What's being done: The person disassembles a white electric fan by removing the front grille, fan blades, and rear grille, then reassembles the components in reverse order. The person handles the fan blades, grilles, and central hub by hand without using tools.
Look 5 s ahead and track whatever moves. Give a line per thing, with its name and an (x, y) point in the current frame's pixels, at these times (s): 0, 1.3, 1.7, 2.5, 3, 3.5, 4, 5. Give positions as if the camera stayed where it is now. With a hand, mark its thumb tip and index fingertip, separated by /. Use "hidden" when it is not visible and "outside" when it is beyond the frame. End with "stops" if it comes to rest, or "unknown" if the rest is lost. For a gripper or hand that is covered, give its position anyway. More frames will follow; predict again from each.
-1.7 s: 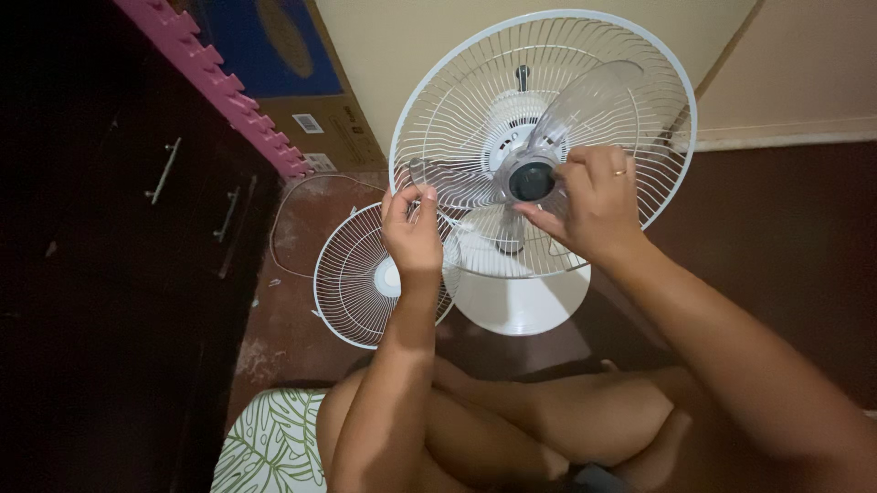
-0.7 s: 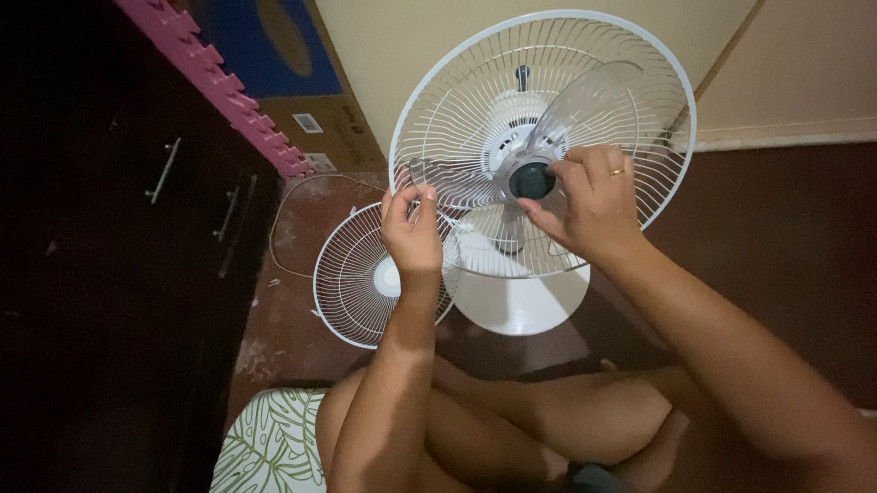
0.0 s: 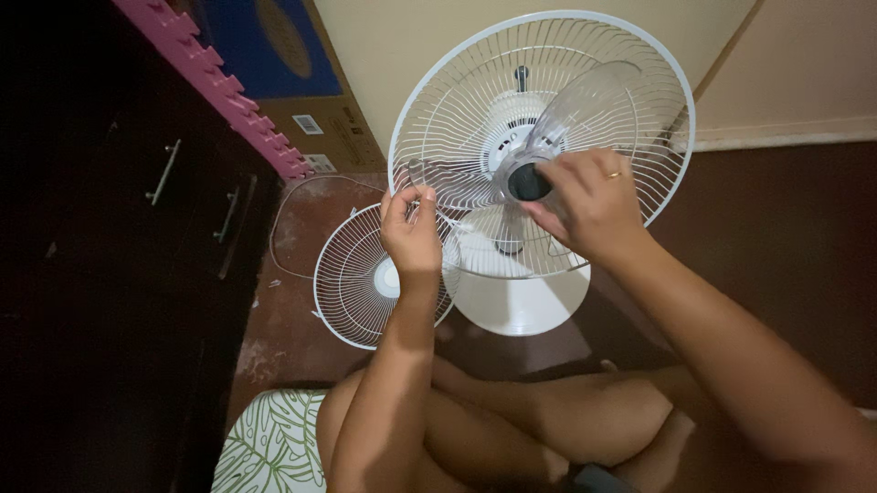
white wire front fan grille: (384, 277) (384, 277) (384, 277) (381, 263) (350, 236) (270, 209) (178, 233) (438, 335)
left hand: (431, 192)/(428, 193) (380, 225)/(387, 226) (457, 279)/(439, 284) (429, 279)/(429, 282) (329, 229)/(337, 237) (194, 262)/(230, 269) (45, 292)/(94, 332) (407, 228)/(358, 254)
right hand: (532, 208)/(546, 167) (649, 185)/(653, 178) (649, 187)/(654, 180) (648, 184)/(652, 178) (644, 185)/(648, 178) (643, 186)/(646, 179) (690, 171)/(703, 155) (580, 288)/(559, 279)

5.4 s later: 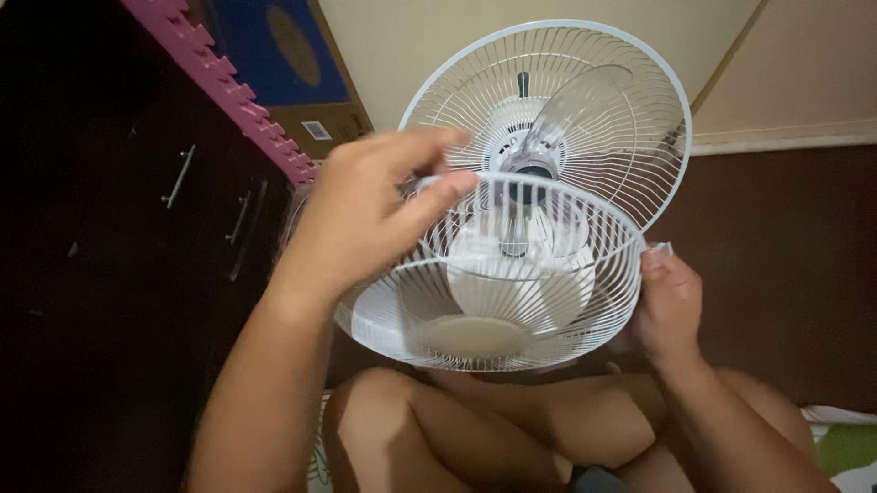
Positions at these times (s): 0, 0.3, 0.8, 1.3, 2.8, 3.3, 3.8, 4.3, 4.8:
white wire front fan grille: (486, 274) (530, 226) (561, 169) (550, 165) stops
left hand: (469, 177)/(464, 138) (335, 185)/(326, 153) (427, 219)/(380, 174) (426, 203)/(382, 163) (443, 216)/(388, 179) (446, 217)/(392, 180) (450, 217)/(394, 179) (448, 217)/(391, 178) (447, 222)/(388, 188)
right hand: (652, 257)/(623, 265) (718, 227)/(679, 222) (741, 176)/(698, 175) (721, 167)/(680, 170) (703, 174)/(708, 174) (703, 175)/(706, 169) (701, 175)/(697, 153) (694, 175)/(693, 151) (694, 174)/(694, 144)

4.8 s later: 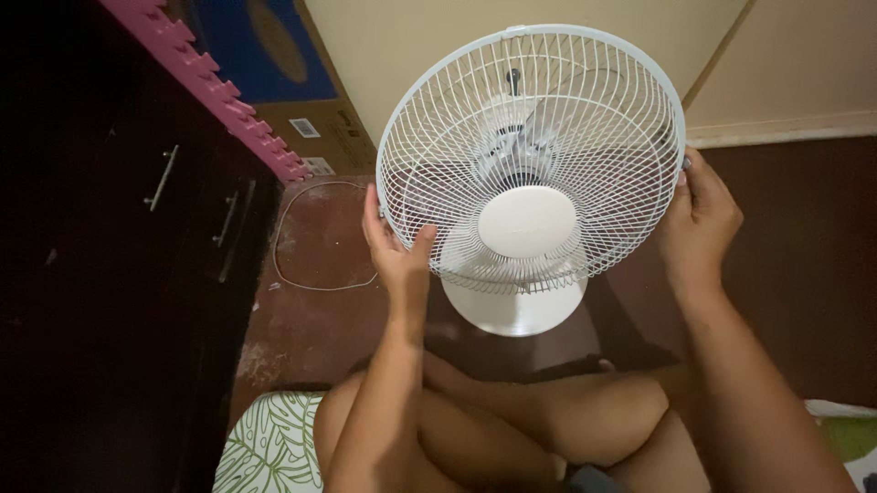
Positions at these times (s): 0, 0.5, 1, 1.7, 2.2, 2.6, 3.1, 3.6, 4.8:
left hand: (434, 224)/(374, 190) (435, 229)/(377, 201) (434, 230)/(382, 201) (434, 230)/(383, 203) (440, 245)/(384, 226) (506, 283)/(516, 290) (498, 277)/(521, 281) (463, 266)/(470, 249) (436, 215)/(386, 183)
right hand: (680, 169)/(679, 139) (675, 167)/(675, 141) (677, 170)/(675, 143) (601, 83)/outside (550, 119)/(578, 9) (553, 117)/(580, 12) (546, 121)/(582, 16) (550, 123)/(578, 20) (680, 169)/(704, 140)

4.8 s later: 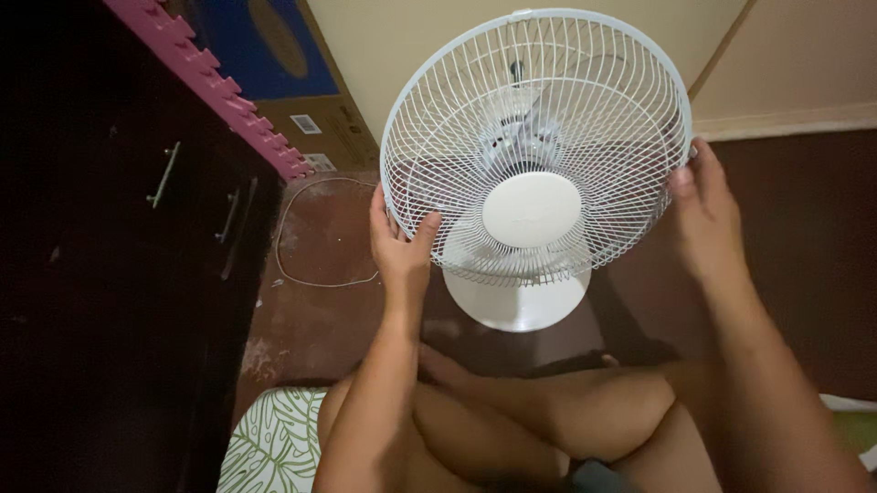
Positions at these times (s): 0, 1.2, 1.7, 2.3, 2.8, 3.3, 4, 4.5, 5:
left hand: (437, 214)/(388, 182) (348, 332)/(364, 288) (348, 255)/(359, 224) (381, 199)/(398, 187) (395, 203)/(405, 192) (397, 203)/(405, 191) (389, 206)/(383, 180) (392, 212)/(385, 181) (390, 212)/(377, 184)
right hand: (681, 170)/(705, 141) (718, 315)/(697, 267) (739, 230)/(709, 198) (696, 153)/(659, 149) (695, 152)/(662, 160) (698, 151)/(670, 143) (703, 152)/(676, 154) stops

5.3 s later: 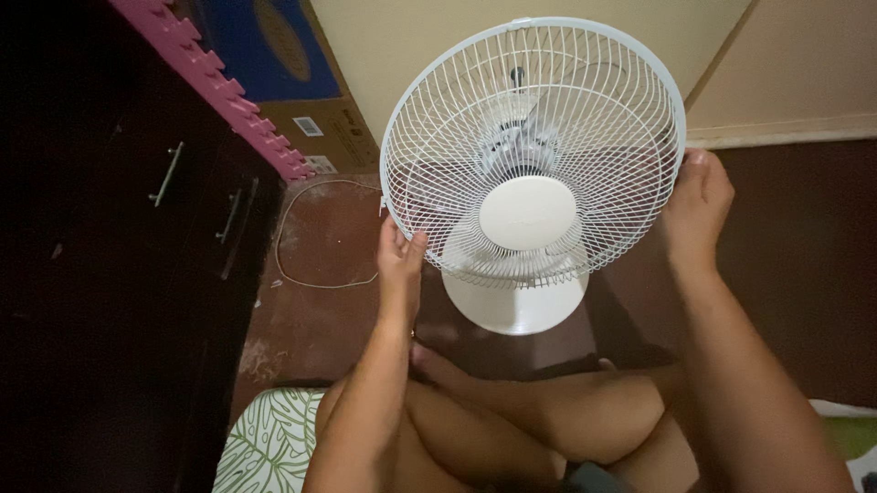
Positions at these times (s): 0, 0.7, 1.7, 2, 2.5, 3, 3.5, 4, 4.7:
left hand: (423, 230)/(405, 207) (423, 229)/(407, 206) (545, 296)/(527, 294) (533, 288)/(530, 288) (523, 293)/(514, 286) (396, 212)/(375, 190) (423, 208)/(381, 180) (427, 207)/(384, 175) (408, 208)/(364, 171)
right hand: (700, 155)/(673, 160) (557, 100)/(588, 1) (551, 112)/(575, 13) (551, 111)/(576, 15) (553, 111)/(575, 14) (554, 116)/(581, 12) (663, 149)/(722, 104) (633, 188)/(685, 149) (638, 193)/(703, 143)

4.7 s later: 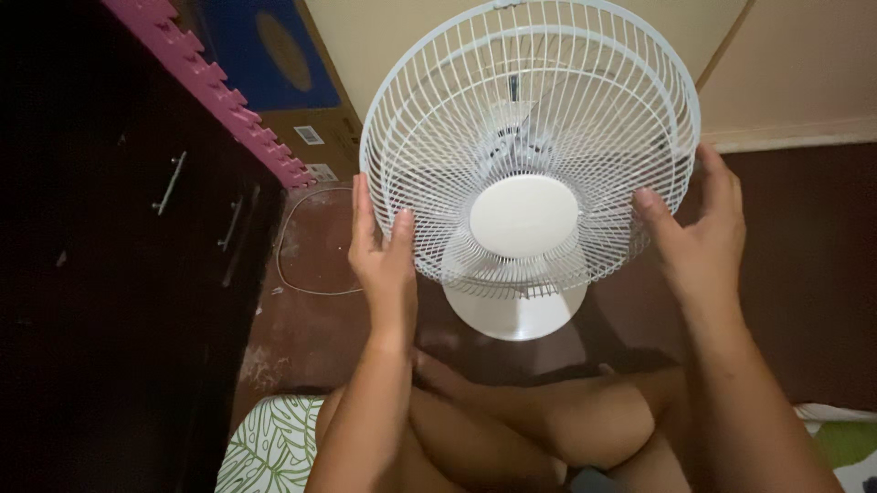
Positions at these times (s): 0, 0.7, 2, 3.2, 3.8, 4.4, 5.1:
white wire front fan grille: (529, 153) (432, 359) (384, 282) (400, 275) stops
left hand: (407, 211)/(364, 175) (263, 323)/(309, 311) (341, 319)/(315, 291) (356, 322)/(360, 323) (375, 238)/(384, 236) (434, 201)/(443, 203) (433, 205)/(442, 205)
right hand: (636, 195)/(701, 145) (532, 382)/(565, 325) (438, 308)/(453, 309) (464, 303)/(487, 280) (485, 347)/(489, 324) (493, 360)/(495, 341) (515, 213)/(508, 182)

